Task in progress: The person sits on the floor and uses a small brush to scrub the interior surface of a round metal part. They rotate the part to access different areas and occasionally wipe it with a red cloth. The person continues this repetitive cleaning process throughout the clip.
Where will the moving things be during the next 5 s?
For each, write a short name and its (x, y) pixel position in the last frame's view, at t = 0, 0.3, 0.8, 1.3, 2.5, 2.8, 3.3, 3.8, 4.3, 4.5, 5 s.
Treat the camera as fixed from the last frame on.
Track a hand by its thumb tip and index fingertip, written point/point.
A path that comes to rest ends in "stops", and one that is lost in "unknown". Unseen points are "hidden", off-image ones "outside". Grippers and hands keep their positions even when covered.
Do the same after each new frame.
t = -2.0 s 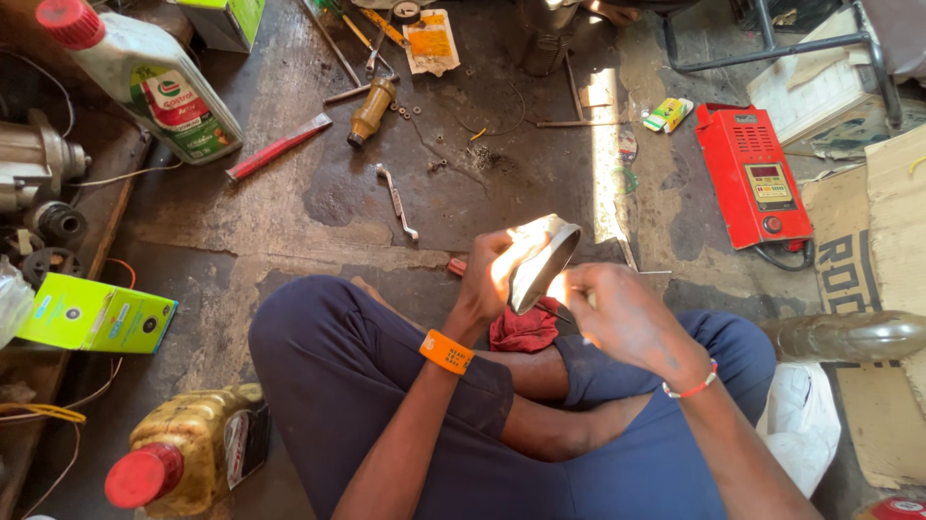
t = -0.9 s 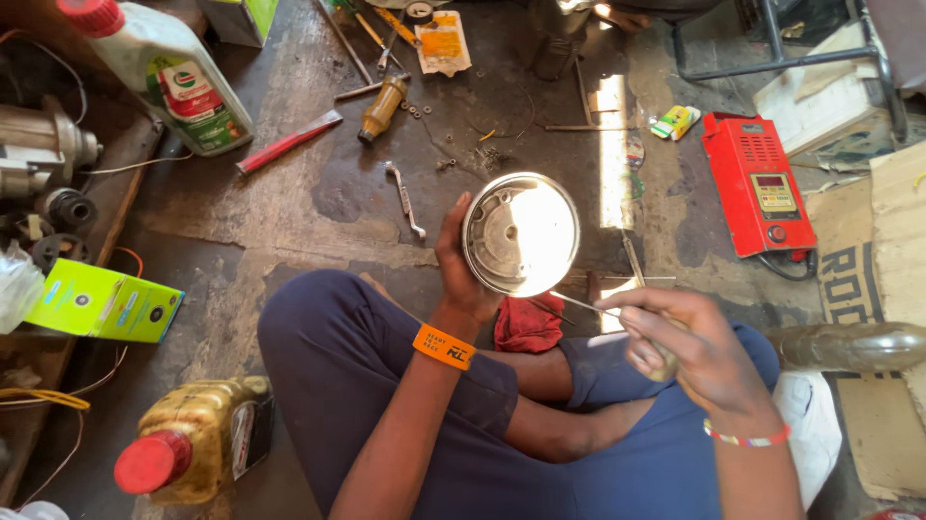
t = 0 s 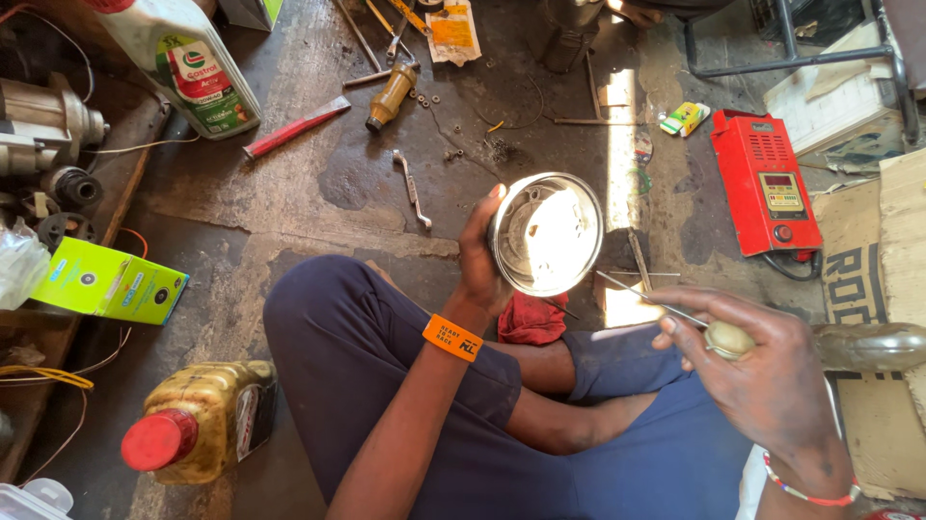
round silver metal housing cover: (547, 234) (549, 232) (566, 254) (588, 279) (592, 287) (587, 320) (592, 309) (597, 308) (589, 313) (584, 333) (564, 248)
screwdriver with pale yellowish handle: (702, 326) (675, 357) (747, 356) (736, 341) (694, 317) (689, 313) (706, 303) (699, 310) (683, 314) (658, 327) (601, 296)
left hand: (492, 195)/(530, 190) (491, 191)/(535, 187) (512, 201)/(578, 205) (529, 223)/(581, 227) (532, 229)/(572, 226) (575, 254)/(602, 284) (553, 241)/(590, 246) (571, 232)/(607, 262) (575, 239)/(610, 272) (587, 269)/(613, 281) (518, 226)/(547, 216)
right hand: (664, 322)/(652, 289) (639, 361)/(622, 332) (753, 339)/(731, 321) (682, 334)/(674, 305) (648, 312)/(636, 293) (642, 325)/(632, 315) (654, 310)/(649, 296) (658, 315)/(647, 296) (643, 323)/(629, 307) (639, 340)/(618, 322) (597, 293)/(586, 279)

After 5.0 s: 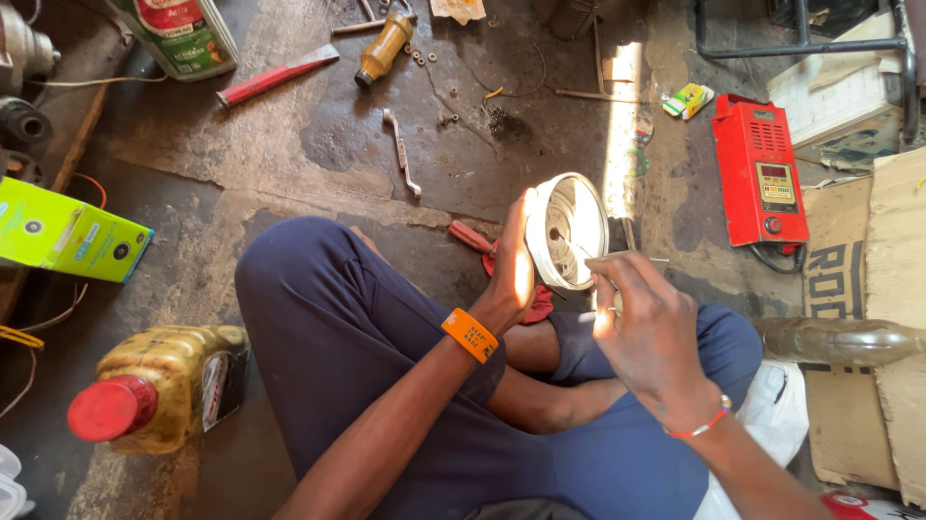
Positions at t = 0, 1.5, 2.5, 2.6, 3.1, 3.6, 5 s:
round silver metal housing cover: (566, 231) (555, 227) (554, 232) (552, 230) (562, 228) (568, 236) (542, 221)
screwdriver with pale yellowish handle: (608, 286) (638, 272) (639, 269) (637, 279) (743, 322) (686, 265) (681, 362)
left hand: (520, 206)/(550, 196) (505, 184)/(552, 183) (507, 187)/(547, 183) (510, 183)/(551, 183) (505, 171)/(562, 171) (511, 183)/(565, 185) (482, 167)/(548, 161)
right hand: (604, 282)/(594, 267) (602, 261)/(589, 250) (605, 257)/(591, 245) (606, 269)/(591, 259) (717, 292)/(706, 270) (650, 247)/(645, 222) (683, 337)/(658, 327)

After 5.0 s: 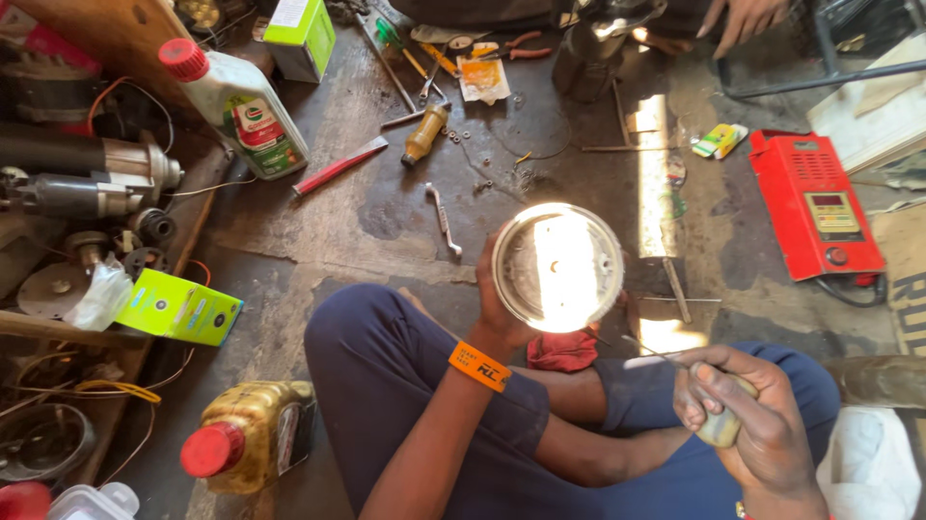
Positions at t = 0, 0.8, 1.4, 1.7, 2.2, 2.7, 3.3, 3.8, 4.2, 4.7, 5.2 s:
round silver metal housing cover: (558, 267) (619, 303) (628, 304) (611, 298) (610, 314) (591, 301) (585, 293) (583, 295) (583, 302) (576, 310) (571, 286)
screwdriver with pale yellowish handle: (709, 399) (812, 358) (724, 306) (697, 304) (654, 330) (638, 318) (628, 349) (653, 366) (651, 360) (629, 355) (640, 347)
left hand: (499, 224)/(558, 214) (571, 255)/(619, 260) (574, 249)/(615, 254) (554, 251)/(619, 256) (562, 257)/(615, 267) (552, 246)/(594, 255) (541, 239)/(592, 246) (539, 244)/(579, 250) (547, 250)/(596, 262) (564, 260)/(588, 270) (542, 238)/(572, 238)
right hand: (708, 373)/(682, 364) (773, 345)/(768, 322) (688, 290)/(682, 274) (661, 287)/(655, 273) (628, 308)/(621, 289) (610, 310)/(607, 299) (603, 330)/(601, 319) (614, 351)/(610, 339) (620, 351)/(612, 339) (609, 353)/(603, 337) (619, 340)/(613, 329)

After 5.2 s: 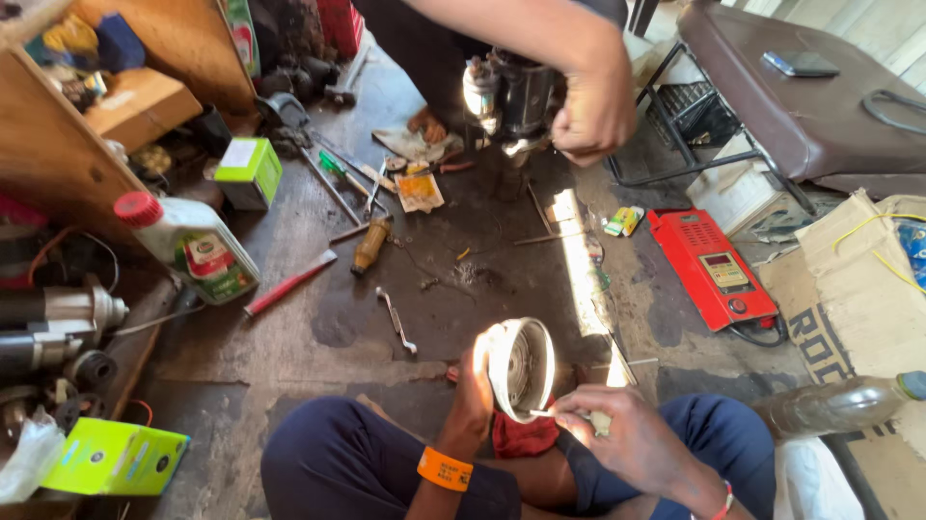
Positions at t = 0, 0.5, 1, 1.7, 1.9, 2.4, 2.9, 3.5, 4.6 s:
round silver metal housing cover: (521, 368) (493, 343) (495, 334) (503, 294) (509, 301) (520, 306) (518, 301) (518, 293) (528, 297)
screwdriver with pale yellowish handle: (587, 419) (643, 427) (569, 379) (611, 277) (603, 290) (589, 308) (587, 317) (598, 312) (677, 300)
left hand: (487, 327)/(515, 323) (437, 321)/(473, 312) (445, 314)/(474, 306) (471, 265)/(493, 268) (474, 276)/(497, 274) (487, 278)/(510, 280) (487, 273)/(509, 276) (493, 265)/(517, 278) (485, 269)/(515, 266)
right hand: (567, 415)/(562, 405) (649, 402)/(634, 391) (562, 389)/(559, 370) (597, 294)/(593, 277) (579, 300)/(580, 293) (569, 314)/(573, 308) (569, 324)/(572, 314) (581, 321)/(583, 317) (668, 295)/(673, 300)

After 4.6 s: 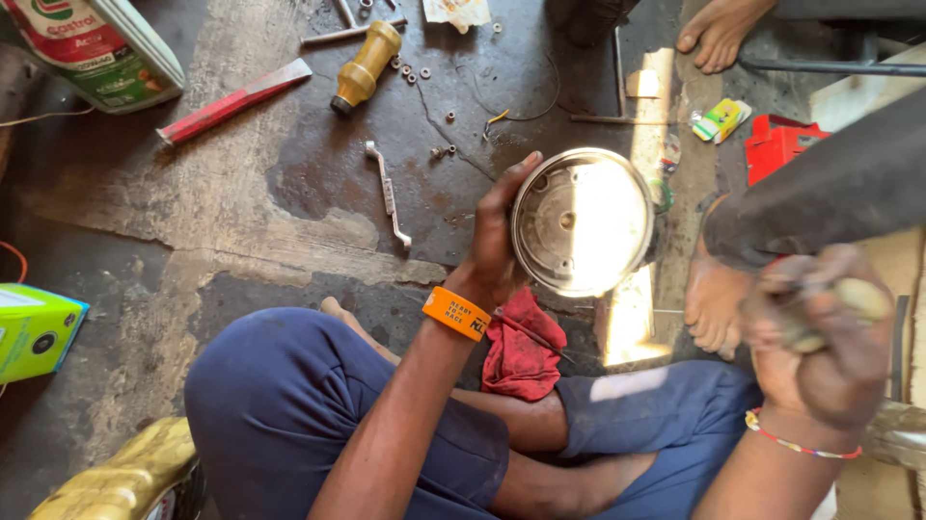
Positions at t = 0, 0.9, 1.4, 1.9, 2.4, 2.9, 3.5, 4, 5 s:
round silver metal housing cover: (582, 222) (625, 251) (635, 266) (635, 272) (619, 259) (598, 250) (588, 246) (585, 251) (578, 256)
screwdriver with pale yellowish handle: (825, 311) (824, 374) (723, 341) (672, 336) (673, 313) (670, 289) (726, 285) (672, 292) (655, 301)
left hand: (528, 159)/(575, 168) (555, 181)/(617, 180) (568, 187)/(635, 191) (584, 193)/(642, 205) (578, 188)/(626, 207) (555, 188)/(587, 197) (551, 185)/(590, 200) (555, 193)/(592, 209) (551, 206)/(581, 213)
right hand: (818, 300)/(812, 305) (772, 341)/(787, 336) (679, 313)/(682, 300) (628, 310)/(634, 299) (631, 301)/(635, 289) (630, 282)/(644, 277) (688, 277)/(697, 270) (640, 282)/(648, 280) (624, 286)/(633, 292)

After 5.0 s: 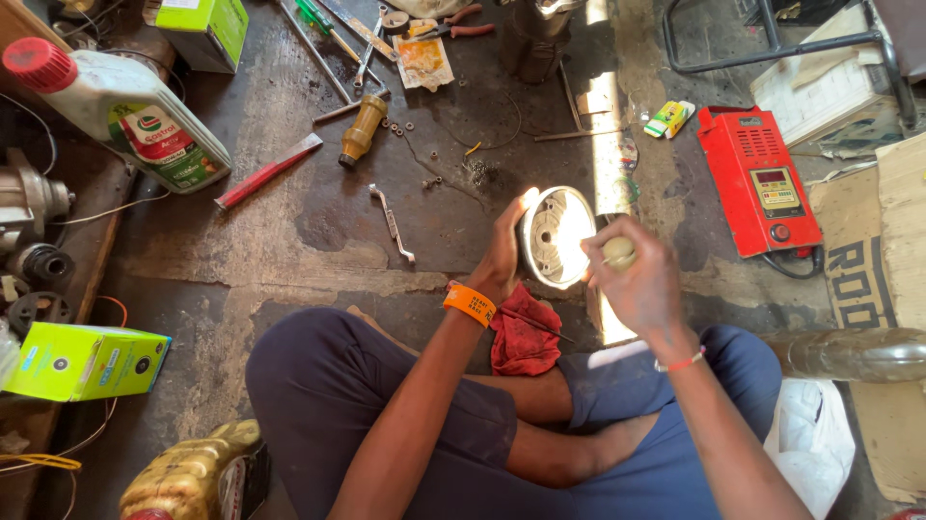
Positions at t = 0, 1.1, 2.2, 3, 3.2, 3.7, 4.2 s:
round silver metal housing cover: (557, 237) (559, 256) (542, 221) (543, 219) (545, 220) (547, 227) (558, 238)
screwdriver with pale yellowish handle: (612, 251) (612, 256) (675, 303) (645, 297) (645, 298) (697, 284) (611, 225)
left hand: (524, 199)/(553, 202) (539, 209)/(570, 234) (504, 182)/(538, 187) (505, 186)/(531, 188) (506, 188)/(519, 183) (500, 191)/(534, 188) (517, 197)/(549, 197)
right hand: (584, 244)/(593, 248) (590, 257)/(595, 256) (697, 282)/(686, 283) (652, 279)/(637, 283) (654, 280)/(638, 282) (687, 264)/(688, 261) (585, 215)/(587, 207)

